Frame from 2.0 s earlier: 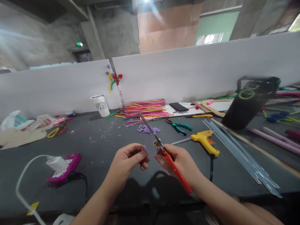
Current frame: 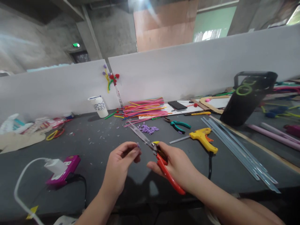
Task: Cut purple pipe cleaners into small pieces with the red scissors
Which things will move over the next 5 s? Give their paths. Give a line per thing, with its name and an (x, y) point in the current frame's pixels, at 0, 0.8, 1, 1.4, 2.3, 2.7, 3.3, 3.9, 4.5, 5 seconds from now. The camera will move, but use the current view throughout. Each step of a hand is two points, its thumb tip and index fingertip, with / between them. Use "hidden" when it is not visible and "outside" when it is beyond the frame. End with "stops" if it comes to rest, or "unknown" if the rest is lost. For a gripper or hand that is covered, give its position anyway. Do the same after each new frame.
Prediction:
red and yellow scissors: (156, 153) (153, 157) (153, 157) (153, 157) (152, 155) (160, 143) (156, 147) (158, 143) (153, 158) (152, 157)
small purple piece: (138, 146) (127, 142) (127, 142) (127, 141) (125, 140) (148, 155) (153, 162) (145, 152) (128, 144) (126, 145)
left hand: (139, 149)/(139, 149) (129, 145)/(130, 144) (129, 144)/(130, 143) (128, 145)/(129, 143) (127, 143)/(127, 142) (148, 157)/(148, 159) (152, 163)/(154, 163) (145, 154)/(145, 156) (129, 146)/(130, 147) (130, 146)/(131, 147)
right hand: (149, 164)/(157, 159) (148, 167)/(158, 160) (148, 167)/(158, 160) (148, 166)/(158, 159) (149, 164)/(160, 162) (151, 153)/(153, 157) (157, 160)/(158, 160) (152, 156)/(157, 157) (147, 169)/(157, 161) (147, 167)/(156, 161)

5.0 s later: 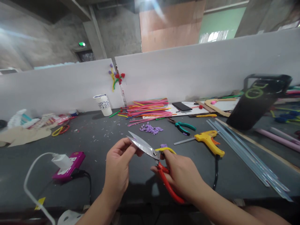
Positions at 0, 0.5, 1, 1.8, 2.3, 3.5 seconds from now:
red and yellow scissors: (157, 157) (158, 157) (157, 157) (171, 141) (165, 144) (167, 141)
small purple piece: (134, 143) (134, 142) (136, 142) (155, 158) (157, 160) (156, 155)
left hand: (137, 145)/(138, 146) (137, 145)/(139, 144) (136, 144)/(136, 144) (155, 161)/(155, 164) (156, 155)/(159, 163) (155, 155)/(155, 160)
right hand: (153, 167)/(162, 161) (153, 167)/(162, 162) (154, 167)/(164, 166) (159, 151)/(163, 153) (158, 158)/(160, 159) (159, 152)/(161, 155)

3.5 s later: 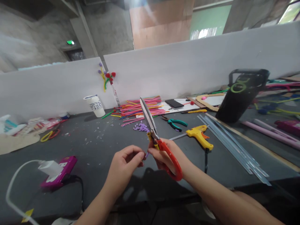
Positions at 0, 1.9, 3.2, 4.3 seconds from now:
red and yellow scissors: (157, 139) (172, 127) (162, 137) (159, 146)
small purple piece: hidden hidden (155, 149) (154, 156)
left hand: (145, 154)/(146, 159) (152, 139)/(153, 141) (155, 150)/(154, 152) (153, 159)/(154, 158)
right hand: (149, 151)/(151, 153) (165, 134)/(170, 137) (156, 148)/(158, 149) (156, 157)/(156, 155)

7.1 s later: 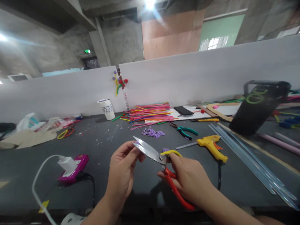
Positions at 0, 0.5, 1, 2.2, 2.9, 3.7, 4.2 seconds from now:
red and yellow scissors: (164, 162) (163, 161) (163, 162) (162, 162) (167, 158) (168, 152) (165, 159)
small purple piece: (136, 143) (137, 143) (136, 142) (134, 141) (147, 149) (164, 168) (143, 145)
left hand: (139, 147)/(139, 146) (139, 146)/(139, 145) (137, 146)/(137, 144) (136, 146)/(136, 144) (148, 151)/(149, 153) (164, 168)/(166, 167) (146, 150)/(147, 151)
right hand: (159, 173)/(168, 166) (159, 170)/(169, 164) (160, 171)/(168, 165) (159, 170)/(169, 167) (160, 163)/(166, 166) (166, 164)/(168, 164) (160, 172)/(169, 164)

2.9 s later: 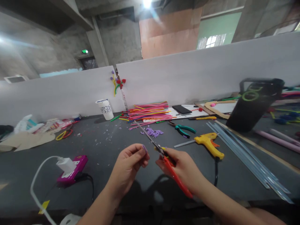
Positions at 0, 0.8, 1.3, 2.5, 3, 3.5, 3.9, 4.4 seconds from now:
red and yellow scissors: (164, 156) (165, 150) (162, 158) (162, 161) (161, 159) (165, 145) (163, 150) (165, 147)
small purple piece: (144, 148) (162, 166) (140, 144) (134, 142) (134, 145) (156, 161) (159, 163) (158, 160)
left hand: (145, 149)/(146, 152) (162, 166)/(163, 165) (143, 149)/(144, 150) (140, 149)/(140, 150) (140, 149)/(140, 149) (158, 165)/(159, 167) (158, 165)/(159, 165) (157, 162)/(158, 162)
right hand: (158, 161)/(163, 165) (163, 162)/(165, 162) (158, 170)/(167, 163) (160, 169)/(169, 164) (161, 167)/(171, 165) (157, 156)/(159, 159) (163, 162)/(164, 162) (159, 156)/(164, 159)

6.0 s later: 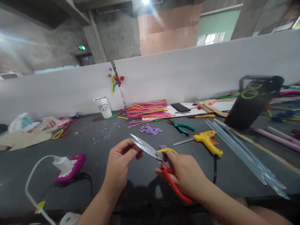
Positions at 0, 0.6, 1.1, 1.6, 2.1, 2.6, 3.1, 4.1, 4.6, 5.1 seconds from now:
red and yellow scissors: (160, 158) (164, 155) (164, 149) (167, 147) (169, 144) (159, 156) (157, 157) stops
small purple piece: (136, 143) (139, 144) (161, 163) (160, 159) (154, 153) (136, 141) (133, 142) (132, 139) stops
left hand: (139, 146)/(140, 146) (142, 148)/(142, 148) (160, 166)/(162, 168) (154, 156)/(152, 161) (154, 156)/(154, 159) (137, 144)/(139, 144) (136, 143)/(137, 144) (134, 143)/(135, 142) stops
right hand: (158, 167)/(166, 164) (158, 162)/(167, 166) (161, 162)/(163, 161) (163, 159)/(164, 159) (161, 155)/(163, 156) (152, 170)/(162, 160) (152, 168)/(161, 160) (152, 165)/(162, 162) stops

